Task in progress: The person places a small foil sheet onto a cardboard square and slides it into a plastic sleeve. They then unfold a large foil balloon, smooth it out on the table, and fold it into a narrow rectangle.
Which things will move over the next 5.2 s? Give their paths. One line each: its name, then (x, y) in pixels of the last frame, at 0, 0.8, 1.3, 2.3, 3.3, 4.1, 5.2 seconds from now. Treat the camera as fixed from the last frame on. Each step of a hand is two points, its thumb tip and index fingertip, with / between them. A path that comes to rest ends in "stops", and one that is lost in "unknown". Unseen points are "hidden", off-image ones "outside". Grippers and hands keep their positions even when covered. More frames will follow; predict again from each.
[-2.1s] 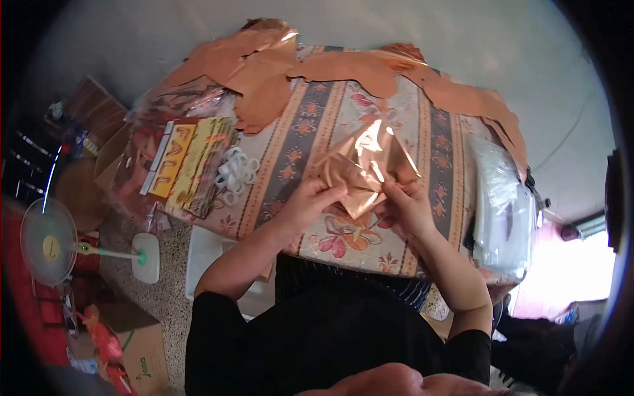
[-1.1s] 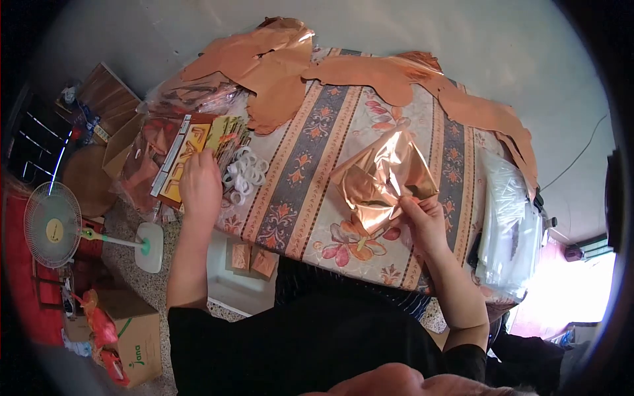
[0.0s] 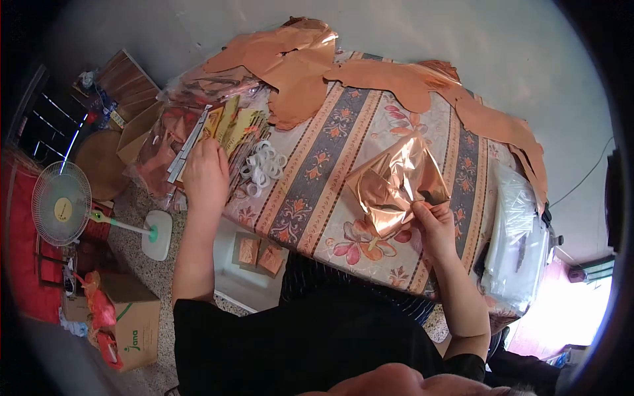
folded copper foil balloon: (399, 185) (397, 184) (396, 184) (394, 186) (440, 165) (406, 179) (394, 182)
cardboard card with FALL print: (209, 137) (205, 131) (211, 134) (203, 122) (365, 197) (238, 116) (233, 138)
left hand: (222, 151)/(217, 150) (214, 139)/(207, 136) (215, 148)/(213, 149) (197, 131)/(195, 127) (334, 167)/(327, 177) (210, 141)/(203, 136) (229, 159)/(226, 158)
right hand: (418, 201)/(408, 207) (416, 204)/(407, 209) (415, 204)/(406, 207) (413, 205)/(406, 207) (455, 188)/(451, 186) (421, 197)/(414, 201) (413, 197)/(407, 200)

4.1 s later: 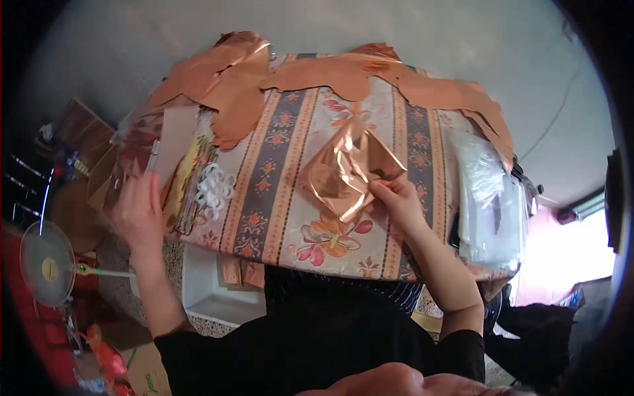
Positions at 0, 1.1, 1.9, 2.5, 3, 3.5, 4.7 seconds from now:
folded copper foil balloon: (353, 170) (341, 176) (364, 162) (400, 141) (389, 145) (378, 172) (356, 202)
cardboard card with FALL print: (176, 148) (180, 170) stops
cardboard card with plain grey back: hidden hidden (71, 128) (309, 206) (307, 205) (317, 204) (374, 197)
small white ribbon coil: hidden hidden hidden hidden (238, 212) (325, 201) hidden
left hand: (155, 179)/(149, 175) (181, 190)/(178, 189) (76, 198)/(70, 201) (265, 200)/(253, 188) (239, 223)/(234, 217) (288, 225)/(290, 203) unknown
right hand: (372, 184)/(366, 190) (363, 186)/(358, 190) (385, 176)/(382, 178) (420, 165)/(416, 161) (411, 166)/(406, 163) (404, 180)/(400, 182) (365, 223)/(371, 175)

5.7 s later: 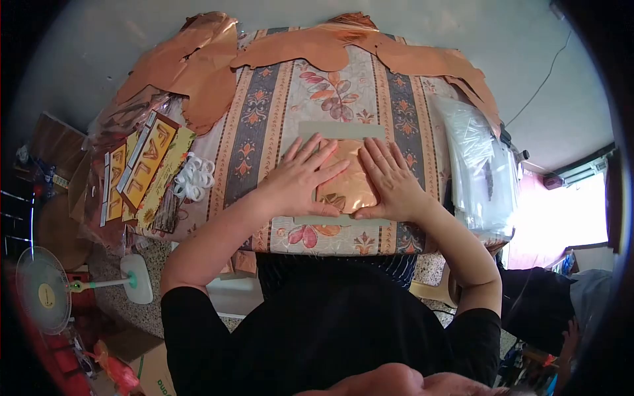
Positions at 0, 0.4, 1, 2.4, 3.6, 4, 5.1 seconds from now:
folded copper foil balloon: (346, 178) (360, 177) (369, 167) (370, 167) (370, 175) (368, 175) (363, 175)
cardboard card with plain grey back: (342, 174) (342, 174) (342, 174) (342, 174) (365, 173) (362, 172) (357, 171)
clear plastic sleeve: hidden (483, 175) (489, 182) (483, 190) (250, 157) (279, 163) (274, 170)
left hand: (334, 216)/(344, 160) (358, 215)/(368, 160) (479, 218)/(477, 209) (482, 199)/(473, 195) (281, 110)/(292, 100) (293, 171)/(298, 149) (329, 176)/(325, 169)
right hand: (356, 213)/(365, 146) (371, 177)/(378, 141) (362, 183)/(374, 143) stops

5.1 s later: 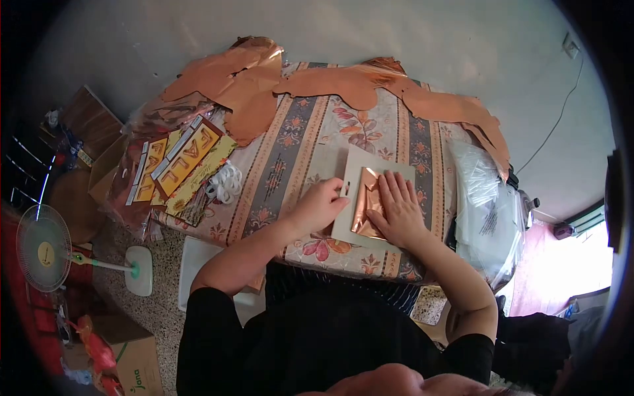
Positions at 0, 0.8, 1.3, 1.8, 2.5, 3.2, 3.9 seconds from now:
left hand: (348, 199)/(345, 194) (316, 184)/(317, 171) (324, 185)/(325, 180) (325, 187)/(321, 179) (320, 178)/(322, 172) (319, 190)/(324, 179) (329, 194)/(333, 182)

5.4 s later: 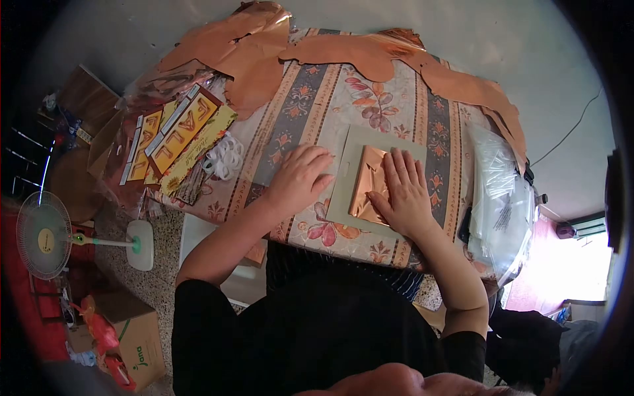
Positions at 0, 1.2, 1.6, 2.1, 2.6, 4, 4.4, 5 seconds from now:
folded copper foil balloon: (376, 186) (371, 178) (362, 174) hidden hidden (366, 177) stops
cardboard card with plain grey back: (375, 181) (367, 170) (359, 168) hidden hidden (362, 170) stops
clear plastic sleeve: (305, 172) (303, 159) (297, 158) (298, 158) (297, 156) (307, 168) (311, 165) (327, 168)
left hand: (327, 178)/(329, 159) (342, 157)/(333, 158) (322, 160)/(323, 146) (317, 152)/(317, 145) (312, 148)/(321, 137) (332, 168)/(340, 153) (331, 165)/(334, 150) (341, 173)/(344, 162)
right hand: (373, 192)/(390, 154) (362, 185)/(380, 145) (357, 180)/(373, 141) unknown

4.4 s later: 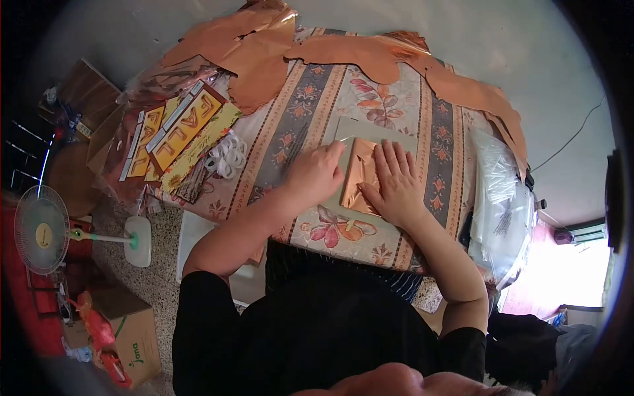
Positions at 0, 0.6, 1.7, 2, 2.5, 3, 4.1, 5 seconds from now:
folded copper foil balloon: (371, 179) (373, 180) (374, 181) (374, 179) (373, 180) hidden (361, 179) (347, 178)
cardboard card with plain grey back: (368, 172) (370, 173) (369, 174) (370, 174) (370, 174) hidden (356, 169) (354, 165)
clear plastic sleeve: (315, 165) (331, 169) (353, 171) (353, 171) (355, 173) hidden (354, 169) (356, 167)
left hand: (335, 166)/(339, 151) (345, 175)/(348, 164) unknown

